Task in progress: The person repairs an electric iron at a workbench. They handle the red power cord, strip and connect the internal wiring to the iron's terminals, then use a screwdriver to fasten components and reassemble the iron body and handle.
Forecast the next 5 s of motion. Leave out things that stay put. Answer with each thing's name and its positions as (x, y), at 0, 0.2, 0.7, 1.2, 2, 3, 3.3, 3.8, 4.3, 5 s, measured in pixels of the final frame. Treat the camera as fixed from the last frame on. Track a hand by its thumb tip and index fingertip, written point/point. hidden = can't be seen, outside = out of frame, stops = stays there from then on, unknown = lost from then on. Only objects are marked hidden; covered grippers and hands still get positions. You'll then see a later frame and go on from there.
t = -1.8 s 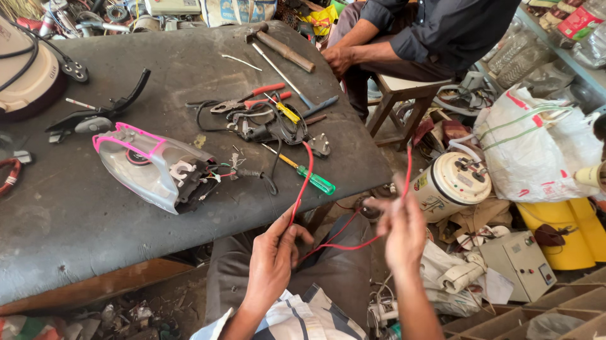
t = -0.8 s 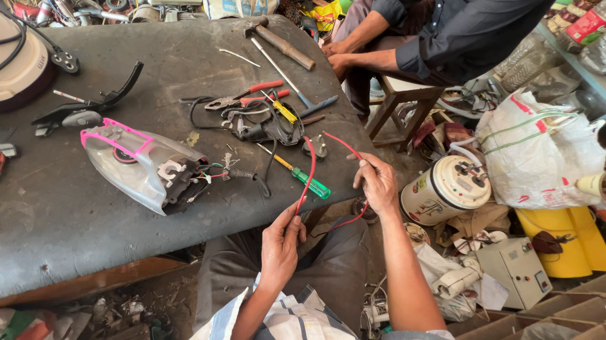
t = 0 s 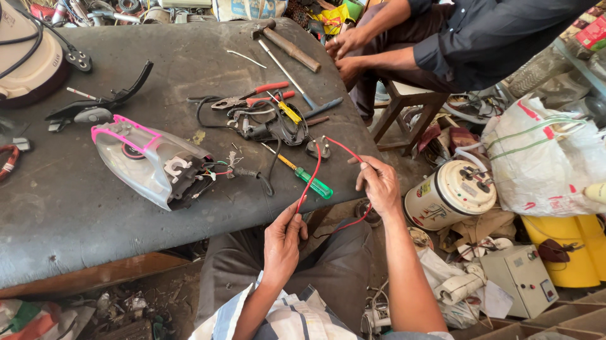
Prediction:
red test lead wire: (311, 181) (310, 182) (312, 181) (167, 231) outside outside outside (82, 234) (280, 186) (313, 179)
red test lead wire: (357, 157) (359, 156) (371, 159) (224, 203) outside (8, 256) (12, 254) (162, 221) (384, 168) (357, 157)
left hand: (300, 214)/(303, 200) (299, 214)/(302, 198) (301, 224)/(312, 221) (187, 266)/(205, 256) outside outside outside (120, 281)/(138, 268) (276, 222)/(291, 215) (308, 211)/(319, 205)
right hand: (363, 163)/(351, 162) (365, 162)/(353, 159) (372, 173)/(364, 166) (231, 227)/(220, 227) (153, 148)/(96, 77) (147, 152)/(104, 86) (139, 150)/(116, 82) (180, 247)/(169, 236) (391, 182)/(387, 165) (364, 163)/(357, 155)

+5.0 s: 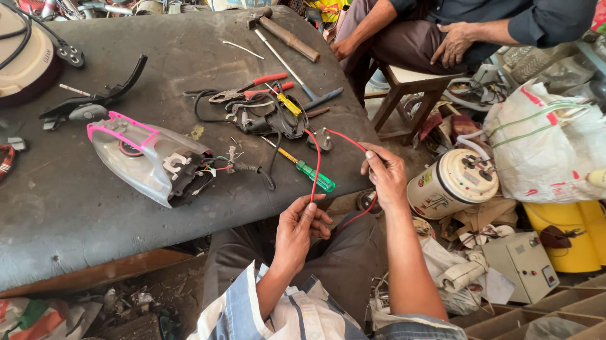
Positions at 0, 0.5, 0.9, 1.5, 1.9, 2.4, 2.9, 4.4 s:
red test lead wire: (317, 172) (320, 175) (320, 176) (324, 181) (325, 180) (327, 180) (325, 179) (262, 217)
red test lead wire: (361, 147) (360, 147) (360, 148) (361, 148) (361, 149) (362, 149) (360, 148) (344, 185)
left hand: (313, 204)/(324, 198) (313, 211)/(324, 203) (315, 210)/(326, 203) (317, 213)/(328, 206) (318, 213)/(329, 206) (319, 214)/(330, 206) (317, 212)/(329, 205) (246, 261)/(261, 244)
right hand: (368, 153)/(361, 145) (366, 153)/(359, 146) (367, 153)/(360, 146) (368, 155)/(362, 147) (369, 155)/(362, 147) (371, 155)/(365, 147) (370, 156)/(362, 148) (339, 212)/(330, 204)

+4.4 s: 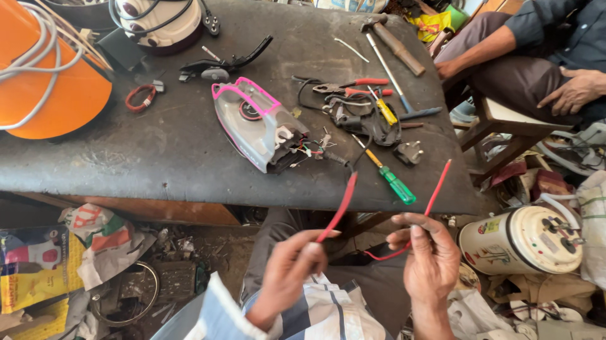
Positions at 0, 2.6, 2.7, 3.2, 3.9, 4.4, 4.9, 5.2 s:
grey and pink electric iron: (256, 125) (256, 125) (258, 125) (254, 132) (246, 140) (251, 127) (250, 134) (251, 133)
black power cord with plug: (345, 162) (345, 162) (345, 162) (345, 162) (336, 160) (341, 147) (347, 165) (345, 162)
left hand: (316, 244)/(332, 234) (235, 122)/(204, 65) (241, 111)/(213, 44) (226, 127)/(243, 75) (203, 140)/(233, 93) (236, 140)/(271, 91) (293, 161)/(347, 127) (293, 159)/(345, 122)

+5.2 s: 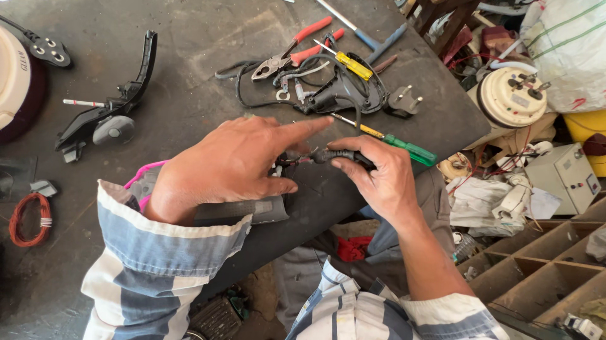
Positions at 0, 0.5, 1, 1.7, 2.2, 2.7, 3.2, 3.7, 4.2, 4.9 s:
black power cord with plug: (346, 155) (342, 151) (326, 136) (318, 141) (350, 143) (345, 145) (336, 136) (318, 148) (303, 144) (304, 153)
left hand: (291, 192)/(331, 116) (285, 197)/(333, 114) (277, 143)/(312, 91) (300, 155)/(308, 83) (286, 149)/(308, 112) (284, 161)/(317, 124) (288, 161)/(314, 118) (299, 169)/(315, 112) (289, 150)/(312, 112) (287, 161)/(311, 115)
right hand: (335, 163)/(336, 146) (326, 163)/(330, 140) (314, 146)/(313, 114) (303, 142)/(311, 125) (336, 142)/(334, 123) (337, 153)/(336, 128) (327, 144)/(331, 124) (298, 156)/(314, 141) (289, 180)/(302, 136) (290, 176)/(301, 155)

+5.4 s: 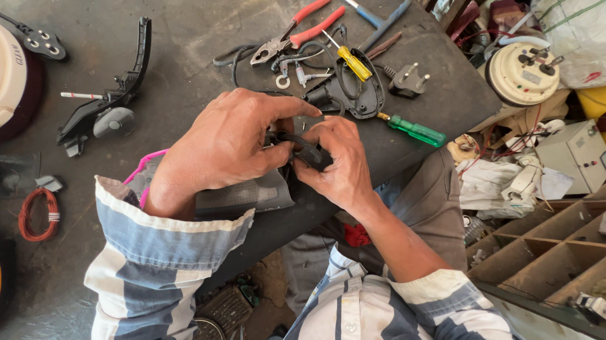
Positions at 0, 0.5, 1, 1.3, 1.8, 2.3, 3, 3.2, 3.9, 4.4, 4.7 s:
grey and pink electric iron: (237, 194) (237, 194) (237, 194) (237, 194) (237, 194) (243, 195) (252, 197) (252, 200) (252, 202) (263, 202) (264, 202)
black power cord with plug: (311, 147) (308, 151) (311, 149) (309, 150) (310, 157) (312, 157) (310, 167) (309, 168) (307, 175) (305, 176) (309, 171)
left hand: (286, 151)/(316, 110) (286, 153)/(315, 112) (292, 150)/(315, 112) (286, 150)/(316, 111) (285, 133)/(316, 102) (287, 135)/(318, 104) (290, 143)/(324, 106) (289, 147)/(322, 108) (295, 149)/(326, 112) (305, 150)/(330, 111) (295, 143)/(325, 108)
right hand: (301, 163)/(308, 144) (293, 170)/(304, 147) (291, 172)/(296, 152) (285, 173)/(299, 148) (287, 173)/(298, 149) (290, 172)/(291, 152) (289, 182)/(293, 159) (290, 181)/(295, 160) (290, 181)/(290, 163) (306, 181)/(292, 168) (304, 178)/(294, 159)

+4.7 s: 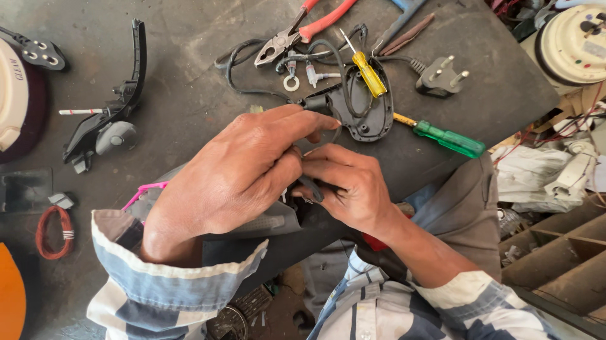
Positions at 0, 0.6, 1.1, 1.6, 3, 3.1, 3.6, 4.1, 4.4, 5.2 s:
grey and pink electric iron: (260, 226) (257, 219) (255, 221) (255, 222) (261, 229) (262, 229) (180, 179) (225, 196) (206, 187) (189, 179)
black power cord with plug: (312, 186) (321, 175) (328, 173) (322, 179) (319, 182) (315, 192) (296, 169) (252, 185) (242, 184) (233, 184)
left hand: (290, 162)/(325, 120) (286, 157)/(324, 121) (287, 157)/(324, 124) (291, 156)/(323, 126) (309, 166)/(340, 120) (310, 166)/(338, 119) (300, 194)/(343, 102) (247, 210)/(264, 117) (259, 187)/(225, 115) (256, 182)/(113, 161)
right hand: (310, 186)/(297, 168) (298, 189)/(300, 161) (295, 191)/(304, 161) (296, 189)/(303, 155) (317, 170)/(316, 161) (315, 171)/(316, 164) (312, 183)/(311, 154) (268, 190)/(263, 162) (263, 186)/(254, 170) (263, 177)/(238, 166)

